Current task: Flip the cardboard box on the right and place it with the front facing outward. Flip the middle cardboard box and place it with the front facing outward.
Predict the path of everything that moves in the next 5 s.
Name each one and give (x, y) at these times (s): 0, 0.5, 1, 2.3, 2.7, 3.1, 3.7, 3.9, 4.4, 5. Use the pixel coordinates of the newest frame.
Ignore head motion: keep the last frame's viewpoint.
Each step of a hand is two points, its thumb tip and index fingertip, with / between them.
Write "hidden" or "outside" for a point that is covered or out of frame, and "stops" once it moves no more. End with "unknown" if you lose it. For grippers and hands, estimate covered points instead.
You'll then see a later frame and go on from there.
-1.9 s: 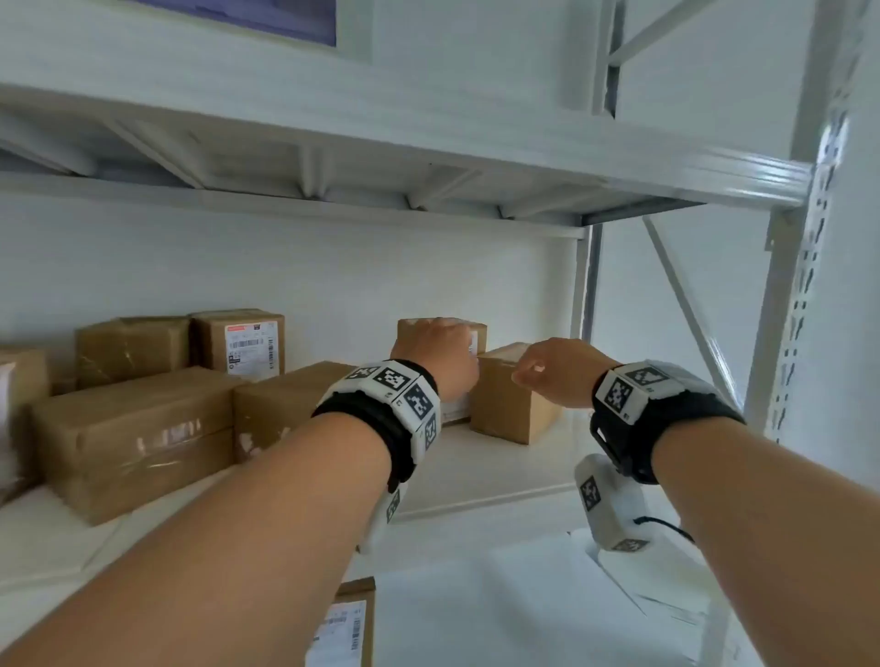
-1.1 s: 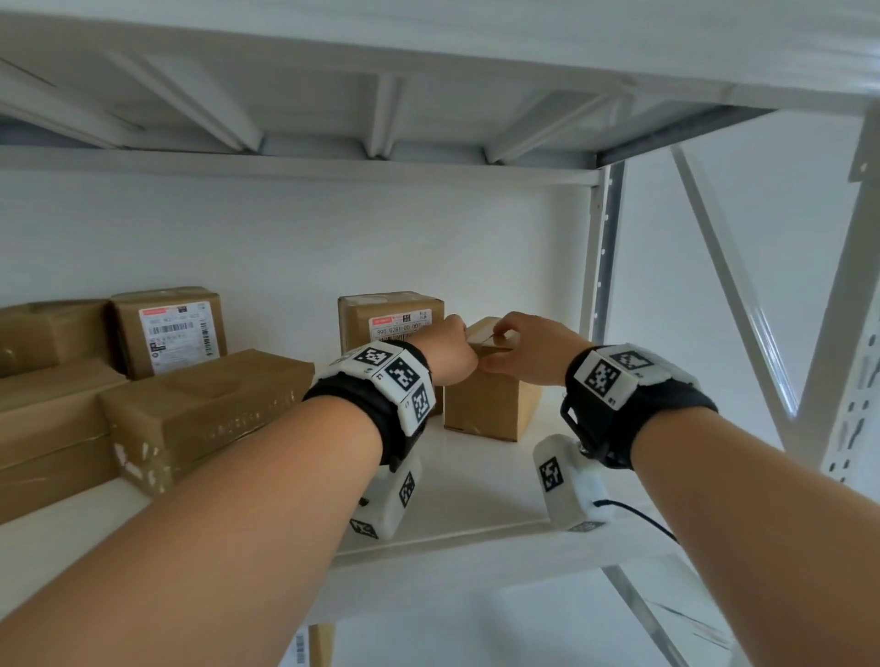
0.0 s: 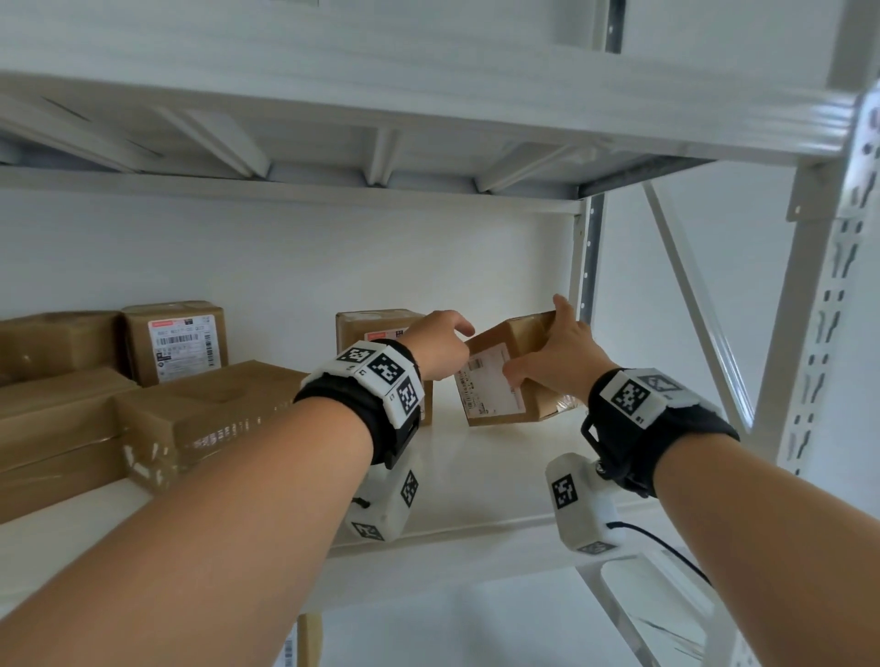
small cardboard box with white label: (512, 371) (505, 334) (497, 328) (545, 369) (585, 364) (591, 362) (544, 341) stops
cardboard box with red-marked label: (377, 341) (377, 341) (377, 341) (377, 341) (377, 341) (377, 341) (377, 341) (377, 341) (389, 374) (408, 375)
left hand: (457, 353)/(476, 333) (469, 311)/(450, 339) (466, 306)/(459, 322) (532, 372)/(501, 321) (564, 369)/(529, 319) (562, 367)/(522, 317) (467, 300)/(468, 294) (402, 293)/(408, 290) (392, 314)/(348, 299) (408, 359)/(381, 309)
right hand: (512, 375)/(556, 296) (535, 341)/(553, 317) (541, 359)/(529, 338) (564, 364)/(553, 354) (594, 361)/(581, 353) (594, 354)/(585, 350) (512, 300)/(509, 274) (473, 308)/(467, 286) (410, 337)/(425, 311) (436, 328)/(439, 328)

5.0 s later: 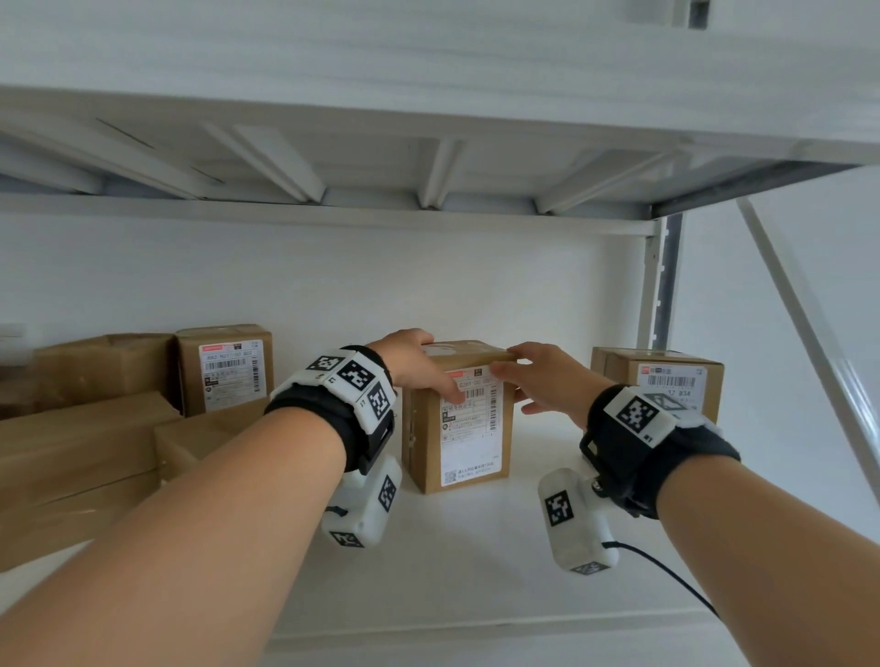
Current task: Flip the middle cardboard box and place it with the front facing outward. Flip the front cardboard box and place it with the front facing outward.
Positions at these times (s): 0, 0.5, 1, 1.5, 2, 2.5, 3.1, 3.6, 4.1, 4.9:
small cardboard box with white label: (663, 385) (663, 385) (661, 424) (629, 416) stops
cardboard box with red-marked label: (461, 415) (521, 419) (533, 416) (515, 403) stops
cardboard box with paper scraps and N118 label: (209, 437) (209, 437) (209, 437) (209, 437) (209, 437) (209, 437) (147, 484) (187, 424) (222, 443) (351, 421)
left hand: (461, 397)/(432, 339) (516, 409)/(489, 340) (526, 403)/(500, 342) (497, 399)/(476, 342) (296, 376)/(299, 352) (130, 386)/(163, 374) (193, 478)/(249, 410) (214, 472)/(276, 334) (272, 414)/(277, 330) (369, 400)/(373, 340)
right hand: (493, 363)/(495, 362) (601, 341)/(588, 326) (628, 362)/(603, 369) (590, 330)/(566, 323) (406, 342)/(382, 347) (178, 395)/(201, 392) (249, 500)/(277, 408) (293, 378)/(348, 335) (309, 352)/(373, 329) (411, 355)/(407, 347)

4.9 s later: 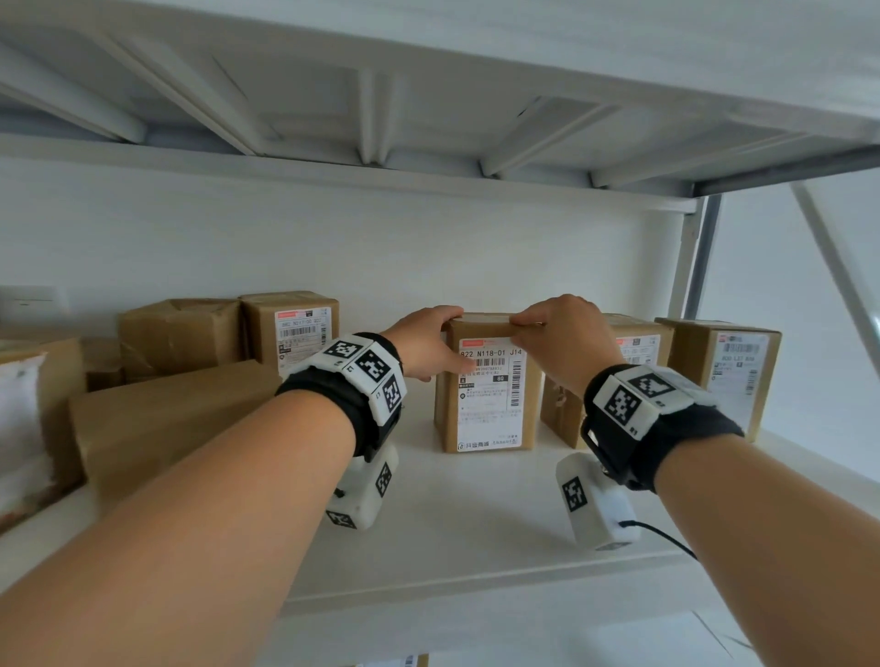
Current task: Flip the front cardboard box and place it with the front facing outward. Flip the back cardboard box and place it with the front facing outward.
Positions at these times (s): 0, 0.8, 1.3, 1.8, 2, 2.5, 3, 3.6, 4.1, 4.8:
cardboard box with paper scraps and N118 label: (488, 384) (499, 368) stops
clear-taped cardboard box with QF06 label: (158, 426) (158, 426) (158, 426) (220, 442) (243, 442) (260, 444) (283, 437) (311, 379) (345, 391) (391, 382)
left hand: (474, 366)/(462, 308) (466, 347)/(449, 296) (285, 320)/(278, 308) (157, 369)/(169, 362) (172, 385)/(176, 371) (221, 402)/(192, 412) (261, 404)/(234, 413) (280, 369)/(276, 326) (323, 369)/(321, 312) (358, 358)/(358, 302)
right hand: (517, 323)/(505, 315) (501, 299)/(498, 313) (325, 314)/(319, 332) (163, 417)/(209, 392) (193, 424)/(240, 392) (213, 466)/(275, 391) (261, 456)/(296, 380) (322, 309)/(359, 320) (358, 317)/(359, 325) (403, 318)/(403, 319)

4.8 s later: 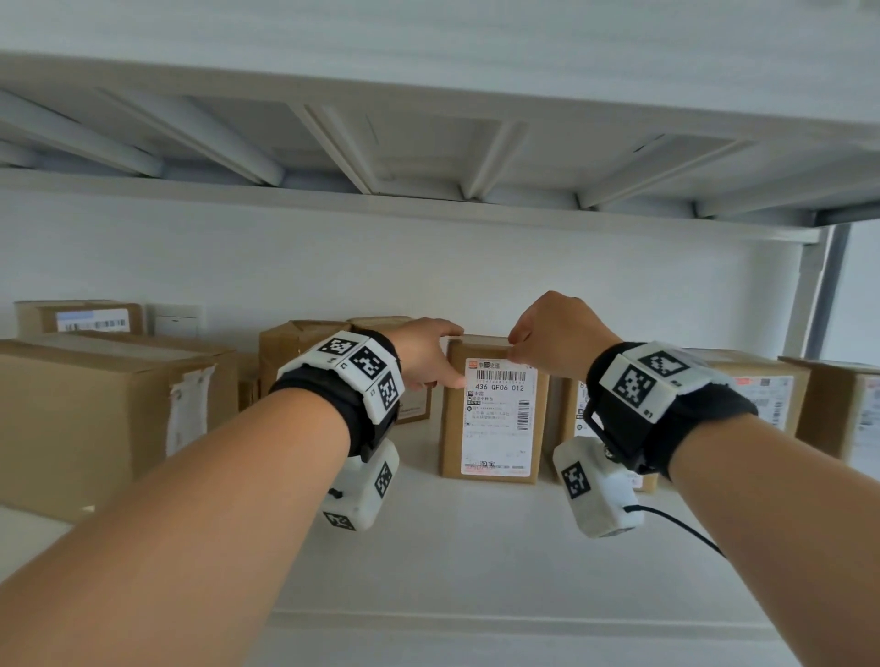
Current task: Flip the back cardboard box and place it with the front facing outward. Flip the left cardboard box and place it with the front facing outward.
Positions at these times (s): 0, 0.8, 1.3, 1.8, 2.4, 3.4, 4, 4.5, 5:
clear-taped cardboard box with QF06 label: (495, 408) (428, 418) stops
cardboard box with red-marked label: (410, 385) (410, 385) (404, 375) (399, 374) (397, 407) (348, 404) stops
crumpled cardboard box with blue-marked label: (289, 351) (272, 384) (277, 394) (291, 409) (288, 409) (166, 249) (178, 244) (250, 355) (310, 401)
left hand: (467, 383)/(463, 328) (258, 365)/(272, 323) (331, 338)/(302, 328) (337, 353)/(307, 350) (309, 362)/(302, 350) (208, 186)/(190, 205) (151, 142)/(164, 179) (242, 254)/(245, 278) (207, 327)/(247, 273)
right hand: (513, 346)/(510, 347) (347, 324)/(348, 315) (378, 355)/(379, 339) (383, 363)/(387, 336) (382, 361)/(384, 332) (208, 321)/(236, 223) (105, 230)/(297, 127) (329, 322)/(328, 299) (341, 363)/(384, 296)

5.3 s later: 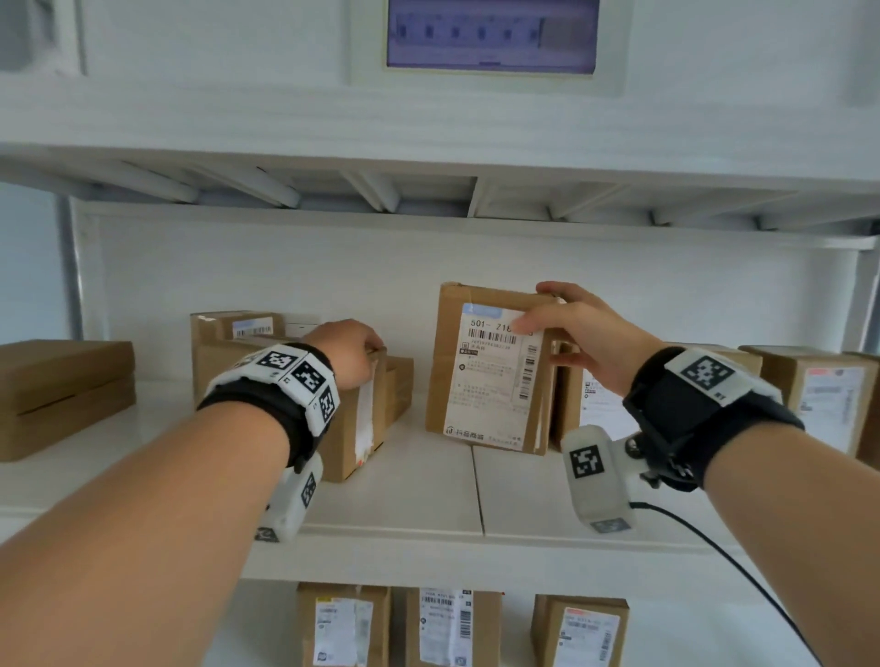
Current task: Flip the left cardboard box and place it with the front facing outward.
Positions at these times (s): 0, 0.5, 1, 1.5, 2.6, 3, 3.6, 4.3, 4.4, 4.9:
crumpled cardboard box with blue-marked label: (492, 369) (427, 312) (441, 280) (447, 278) (426, 388) (426, 379) stops
small cardboard box with blue-marked label: (399, 385) (399, 385) (393, 395) (389, 405) (345, 322) (360, 337) (360, 313) (331, 270) (334, 272) (335, 299)
large cardboard box with torn white label: (323, 406) (202, 374) (177, 441) stops
left hand: (369, 364)/(384, 341) (334, 335)/(333, 325) (395, 361)/(382, 358) (390, 381)/(367, 375) (355, 305)/(311, 264) (369, 321)/(332, 286) (371, 292)/(320, 260) (347, 244)/(330, 226) (315, 297)/(324, 215) (311, 314)/(329, 231)
right hand: (512, 327)/(527, 293) (446, 288)/(483, 247) (445, 273)/(491, 222) (451, 273)/(501, 224) (421, 342)/(429, 342) (474, 334)/(475, 343) (445, 314)/(445, 294) (366, 313)/(378, 229) (364, 313)/(381, 233) (341, 314)/(363, 223)

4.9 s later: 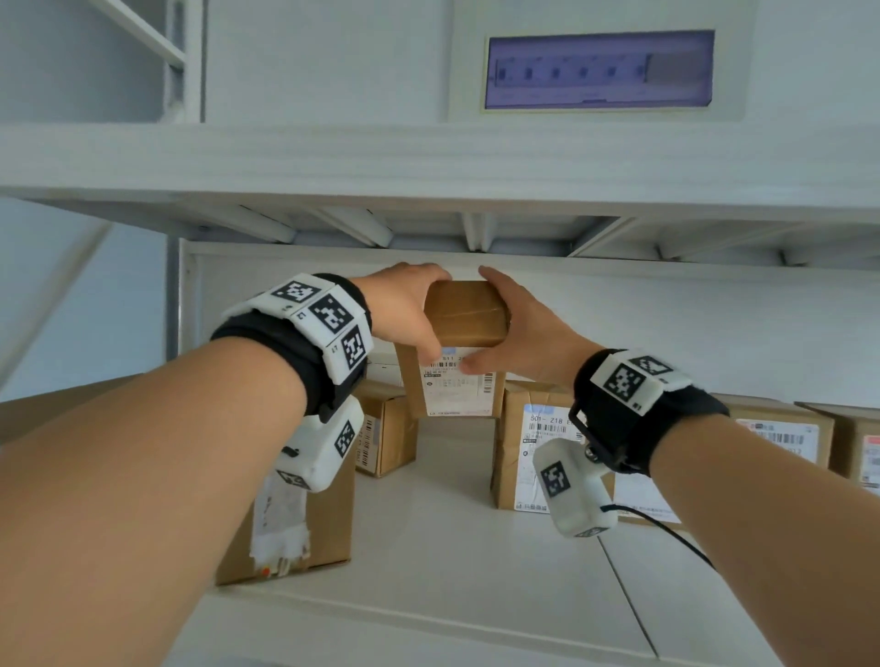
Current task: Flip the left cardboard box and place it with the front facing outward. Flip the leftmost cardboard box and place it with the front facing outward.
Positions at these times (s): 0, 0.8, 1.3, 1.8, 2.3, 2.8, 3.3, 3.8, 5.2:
small cardboard box with blue-marked label: (458, 348) (423, 437) (410, 428) stops
large cardboard box with torn white label: (286, 502) (286, 502) (286, 502) (250, 476) (177, 347) (80, 339) (98, 347) (128, 356) (128, 356)
small cardboard box with barcode label: (385, 429) (385, 429) (385, 429) (385, 429) (385, 429) (385, 429) (385, 429) (379, 423) (346, 363)
left hand: (434, 365)/(447, 274) (347, 415)/(375, 388) (278, 375)/(288, 366) (304, 393)/(273, 388) (207, 279)/(198, 247) (113, 270)/(109, 275) (118, 271)/(100, 281) (170, 289)/(172, 287) (259, 339)/(252, 293)
right hand: (462, 364)/(481, 265) (435, 420)/(458, 405) (354, 367)/(356, 378) (319, 446)/(313, 444) (254, 342)/(272, 298) (152, 304)/(146, 300) (214, 322)/(215, 313) (313, 380)/(337, 370) (287, 363)/(337, 310)

